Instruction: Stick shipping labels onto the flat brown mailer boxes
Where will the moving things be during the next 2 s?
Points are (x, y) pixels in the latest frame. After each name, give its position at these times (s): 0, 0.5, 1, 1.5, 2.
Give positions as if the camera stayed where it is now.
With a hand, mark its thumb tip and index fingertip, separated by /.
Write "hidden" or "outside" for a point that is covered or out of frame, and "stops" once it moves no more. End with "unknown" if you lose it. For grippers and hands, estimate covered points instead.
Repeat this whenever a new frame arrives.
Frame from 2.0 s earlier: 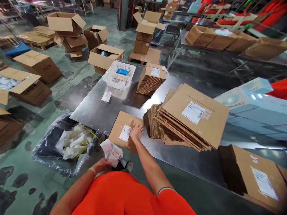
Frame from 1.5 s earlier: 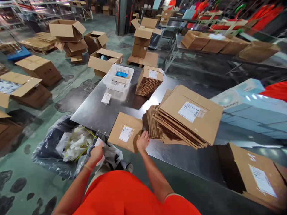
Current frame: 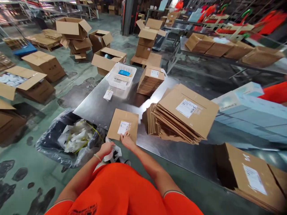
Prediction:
flat brown mailer box: (123, 125) (128, 104) (191, 110) stops
white shipping label: (124, 128) (149, 120) (188, 107) stops
strip of shipping labels: (111, 152) (116, 152) (119, 150) (123, 147) (120, 146)
left hand: (111, 148)/(114, 146) (115, 144)/(118, 139) unknown
right hand: (125, 141)/(121, 134) (138, 123)/(135, 112) (165, 122)/(165, 115) (122, 138)/(125, 135) (122, 138)/(123, 138)

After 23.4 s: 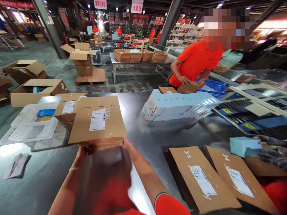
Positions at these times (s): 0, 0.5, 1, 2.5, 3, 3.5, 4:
large stack of flat brown mailers: (99, 124) (102, 122) (105, 120) stops
small bunch of white label slips: (17, 166) (17, 166) (17, 166) (53, 162) (46, 160) (33, 157) hidden

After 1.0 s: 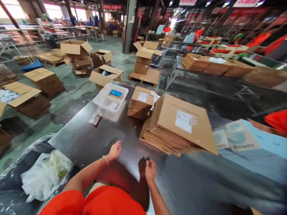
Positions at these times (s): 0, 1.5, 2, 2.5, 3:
small bunch of white label slips: (95, 119) (113, 131) (108, 126) (102, 120) hidden
left hand: (121, 148)/(122, 143) (109, 134)/(109, 135) (104, 129)/(105, 130) (100, 123)/(100, 122) unknown

